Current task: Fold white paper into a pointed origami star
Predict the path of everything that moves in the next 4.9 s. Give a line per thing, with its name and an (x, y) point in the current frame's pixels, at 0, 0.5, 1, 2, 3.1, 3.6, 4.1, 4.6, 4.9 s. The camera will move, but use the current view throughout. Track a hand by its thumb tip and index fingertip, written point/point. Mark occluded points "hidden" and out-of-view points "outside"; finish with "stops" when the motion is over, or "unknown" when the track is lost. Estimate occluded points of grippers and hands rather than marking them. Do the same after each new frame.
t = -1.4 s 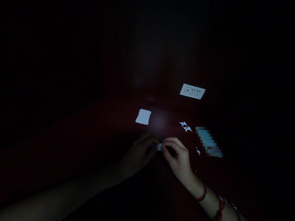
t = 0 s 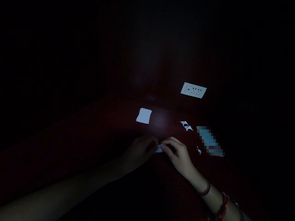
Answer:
left hand: (158, 146)/(159, 147) (158, 149)/(158, 147) (160, 149)/(160, 139) (158, 146)/(159, 147) (158, 145)/(158, 148) (159, 143)/(160, 146) (159, 143)/(162, 145) (157, 139)/(158, 143) (159, 145)/(160, 141)
right hand: (164, 146)/(161, 146) (162, 147)/(161, 150) (166, 143)/(166, 147) (162, 148)/(161, 152) (163, 147)/(162, 149) (163, 146)/(160, 148) (164, 146)/(162, 149) (166, 142)/(166, 145) (167, 141)/(167, 144)

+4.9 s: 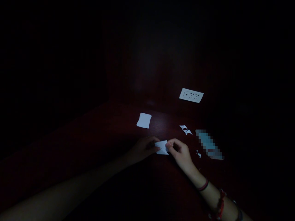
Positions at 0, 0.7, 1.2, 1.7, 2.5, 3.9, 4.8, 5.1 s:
small folded white paper: (162, 148) (162, 148) (162, 151) (160, 154) (156, 147) (159, 151) stops
left hand: (160, 148)/(161, 144) (160, 148)/(160, 150) (160, 149)/(159, 153) (159, 147)/(160, 149) (153, 142)/(156, 145) (158, 147)/(159, 149) (159, 148)/(162, 149) (158, 146)/(162, 148)
right hand: (168, 144)/(168, 147) (165, 147)/(165, 151) (167, 149)/(165, 151) (170, 149)/(166, 151) (174, 146)/(173, 148) (166, 149)/(163, 149) (167, 151)/(164, 151) (171, 148)/(169, 145)

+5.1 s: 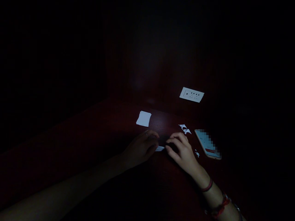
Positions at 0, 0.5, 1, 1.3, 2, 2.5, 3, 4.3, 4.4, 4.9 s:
small folded white paper: (159, 149) (162, 147) (160, 149) (160, 149) (162, 148) (156, 155) (158, 155) (158, 151) stops
left hand: (156, 145)/(161, 146) (152, 137)/(155, 139) (158, 147)/(160, 148) (158, 147)/(161, 147) (152, 135)/(154, 137) (152, 151)/(152, 149) (154, 164)/(159, 156) (154, 154)/(158, 154) stops
right hand: (169, 147)/(167, 144) (169, 148)/(168, 149) (165, 150)/(161, 148) (165, 149)/(162, 149) (171, 142)/(169, 145) (162, 154)/(158, 146) (161, 158)/(160, 154) (163, 153)/(160, 153) (163, 152)/(159, 153) (164, 155)/(159, 154)

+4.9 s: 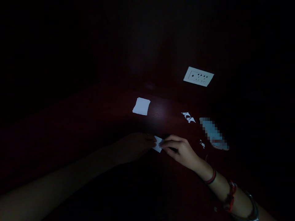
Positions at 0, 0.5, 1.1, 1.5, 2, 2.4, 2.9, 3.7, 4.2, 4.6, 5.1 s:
right hand: (166, 148)/(159, 148) (167, 152)/(158, 151) (166, 148)/(161, 149) (166, 152)/(159, 153) (165, 158)/(158, 157) (166, 153)/(161, 149) (166, 155)/(159, 154) (166, 156)/(161, 155) (167, 158)/(161, 156) (169, 157)/(161, 152) (168, 155)/(160, 152)

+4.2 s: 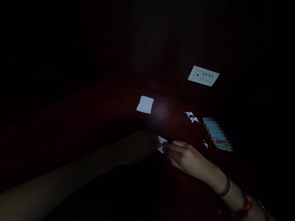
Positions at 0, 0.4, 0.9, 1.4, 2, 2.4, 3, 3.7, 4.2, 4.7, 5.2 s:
small folded white paper: (162, 144) (162, 146) (162, 146) (161, 145) (163, 144) (162, 144) (163, 144) (163, 147) (163, 145) (167, 150) (168, 150)
left hand: (155, 151)/(164, 147) (154, 150)/(164, 148) (155, 150)/(164, 148) (153, 148)/(162, 145) (155, 148)/(164, 145) (154, 149)/(163, 145) (153, 140)/(163, 136) (160, 152)/(161, 146) (157, 149)/(162, 148) (149, 149)/(165, 148) (149, 149)/(167, 149)
right hand: (170, 157)/(164, 155) (172, 156)/(164, 151) (171, 154)/(163, 150) (175, 151)/(171, 150) (173, 152)/(166, 148) (175, 150)/(169, 146) (174, 152)/(168, 149) (174, 155)/(167, 154) (175, 151)/(166, 152) (175, 149)/(168, 147) (171, 143)/(170, 144)

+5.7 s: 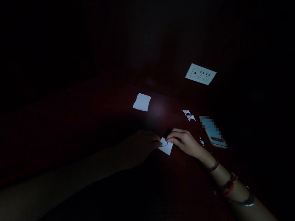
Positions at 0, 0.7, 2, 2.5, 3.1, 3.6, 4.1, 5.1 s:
left hand: (152, 150)/(164, 146) (158, 151)/(165, 147) stops
right hand: (169, 140)/(167, 142) (168, 141)/(168, 143) (166, 139)/(165, 141) (168, 144)/(165, 143) (166, 143)/(166, 142) (169, 138)/(168, 136) (167, 140)/(165, 134) (166, 140)/(166, 132)

